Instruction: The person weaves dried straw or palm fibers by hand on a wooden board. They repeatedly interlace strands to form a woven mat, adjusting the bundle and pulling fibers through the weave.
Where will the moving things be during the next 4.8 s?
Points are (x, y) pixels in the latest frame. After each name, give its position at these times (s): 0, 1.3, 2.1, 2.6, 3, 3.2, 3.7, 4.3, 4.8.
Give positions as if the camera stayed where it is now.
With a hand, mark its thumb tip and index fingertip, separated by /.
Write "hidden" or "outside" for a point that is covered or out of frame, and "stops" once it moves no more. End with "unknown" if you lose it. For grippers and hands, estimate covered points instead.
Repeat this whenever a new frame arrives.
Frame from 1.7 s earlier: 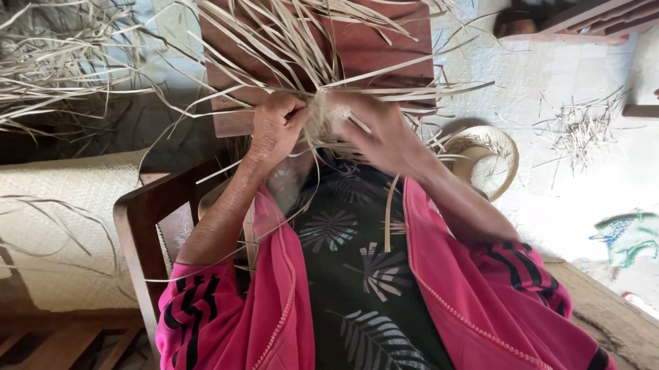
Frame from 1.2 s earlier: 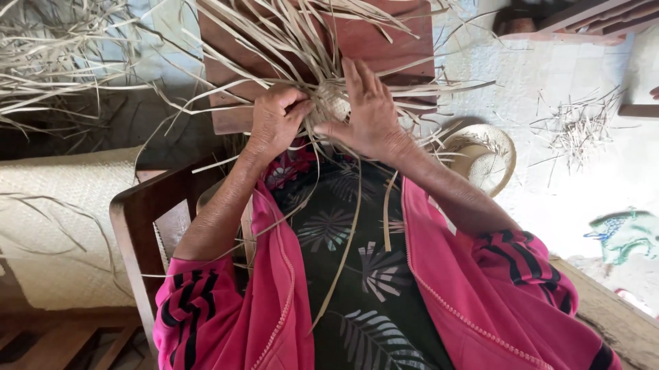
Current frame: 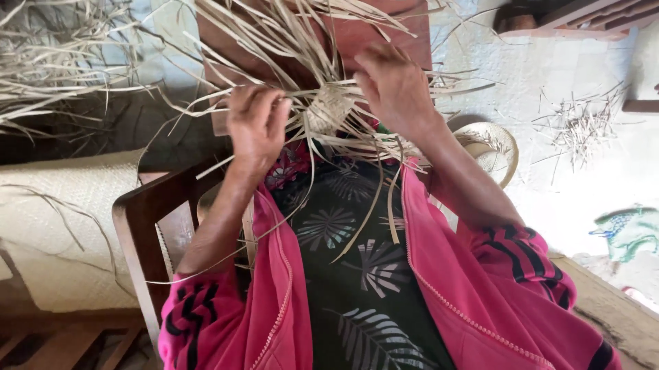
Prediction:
partly woven straw piece: (329, 108) (335, 97) (312, 110) (293, 145) (320, 90) (320, 85) (310, 92) (301, 98) (298, 108)
left hand: (286, 96)/(278, 93) (317, 127)/(311, 147) (270, 107)/(279, 86) (242, 75)/(245, 55) unknown
right hand: (358, 74)/(360, 67) (341, 119)/(373, 55) (322, 142)/(339, 124) (307, 181)/(302, 157) (316, 132)/(321, 140) (316, 126)/(326, 138) (305, 131)/(319, 145) (304, 137)/(319, 148) (307, 92)/(307, 92)

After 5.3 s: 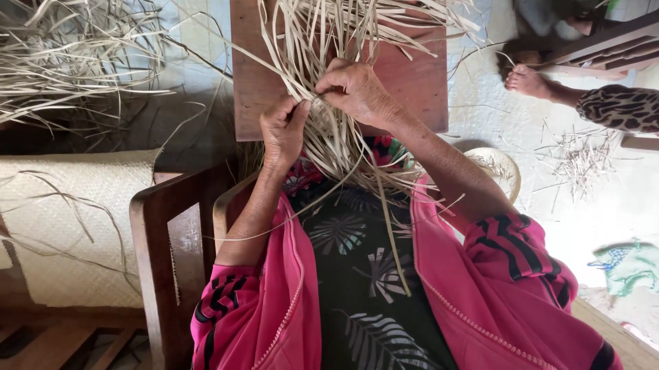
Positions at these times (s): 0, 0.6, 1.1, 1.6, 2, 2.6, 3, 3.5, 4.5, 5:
left hand: (308, 101)/(302, 114) (306, 99)/(297, 117) (313, 102)/(303, 118) (306, 99)/(303, 116) (309, 99)/(296, 118) (309, 92)/(284, 116) (311, 95)/(298, 115) (314, 101)/(305, 107) unknown
right hand: (322, 97)/(316, 93) (318, 94)/(315, 95) (309, 95)/(312, 91) (312, 110)/(314, 112) (308, 91)/(308, 97) (318, 99)/(323, 99) (323, 87)/(325, 94) (319, 118)/(326, 106) (319, 141)/(341, 93) (405, 66)/(411, 54)

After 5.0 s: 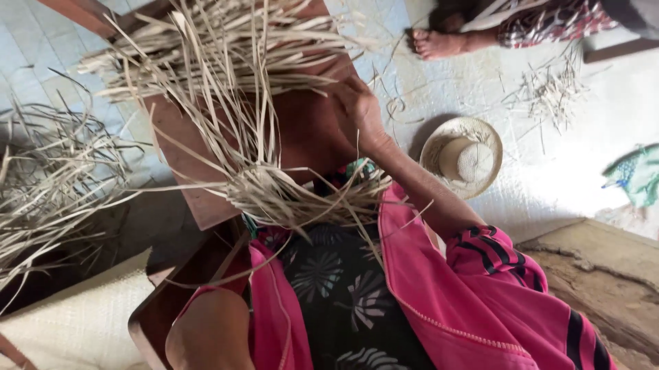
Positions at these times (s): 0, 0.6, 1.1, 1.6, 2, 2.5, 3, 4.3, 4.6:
single flat straw strip: hidden hidden hidden hidden (313, 87) (442, 73) (293, 166) (268, 182) (311, 188)
right hand: (321, 106)/(323, 93) (318, 68)/(317, 78) (311, 72)/(318, 91) (354, 67)/(349, 64) (356, 94)/(355, 99) (514, 112)/(509, 111) (327, 176)/(326, 180) (345, 194)/(350, 213) (363, 184)/(359, 191)

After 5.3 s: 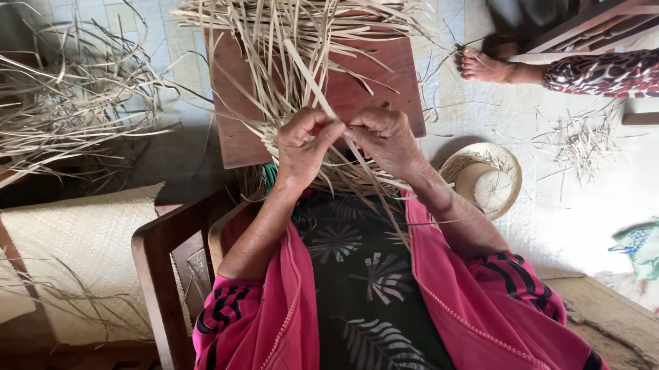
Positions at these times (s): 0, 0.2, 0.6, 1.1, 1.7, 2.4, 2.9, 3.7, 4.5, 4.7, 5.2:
single flat straw strip: (342, 132) (344, 132) (355, 132) (376, 126) (317, 123) (317, 126) (296, 106) (317, 130) (343, 131) (352, 134) (371, 135)
left hand: (345, 125)/(335, 126) (340, 120)/(337, 135) (344, 125)/(343, 135) (125, 146)/(137, 137) (310, 115)/(307, 130) (248, 107)/(244, 133) (219, 115)/(221, 125) (311, 122)/(305, 125) (320, 140)/(317, 104) (288, 110)/(292, 109) (335, 123)/(342, 130)
right hand: (343, 128)/(341, 122) (345, 131)/(342, 124) (352, 123)/(351, 123) (366, 100)/(361, 103) (310, 122)/(312, 126) (339, 130)/(336, 132) (332, 112)/(341, 118) (326, 138)/(324, 139) (362, 146)/(355, 150) (370, 142)/(364, 133) (360, 124)/(357, 133)

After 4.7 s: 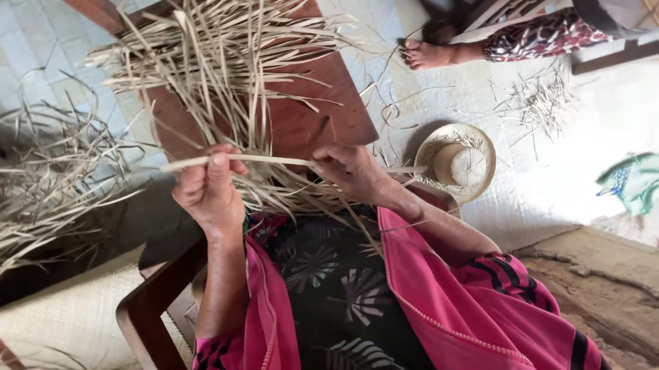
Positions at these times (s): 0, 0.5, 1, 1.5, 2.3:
single flat straw strip: (293, 161) (313, 157) (212, 190) (168, 283) (193, 199)
left hand: (225, 155)/(229, 153) (270, 158)/(280, 162) (162, 217)/(167, 218) outside/(33, 318) (168, 148)/(192, 144)
right hand: (313, 165)/(305, 158) (302, 148)/(302, 158) (331, 83)/(334, 86) (327, 59)/(323, 59) (323, 84)/(321, 92)

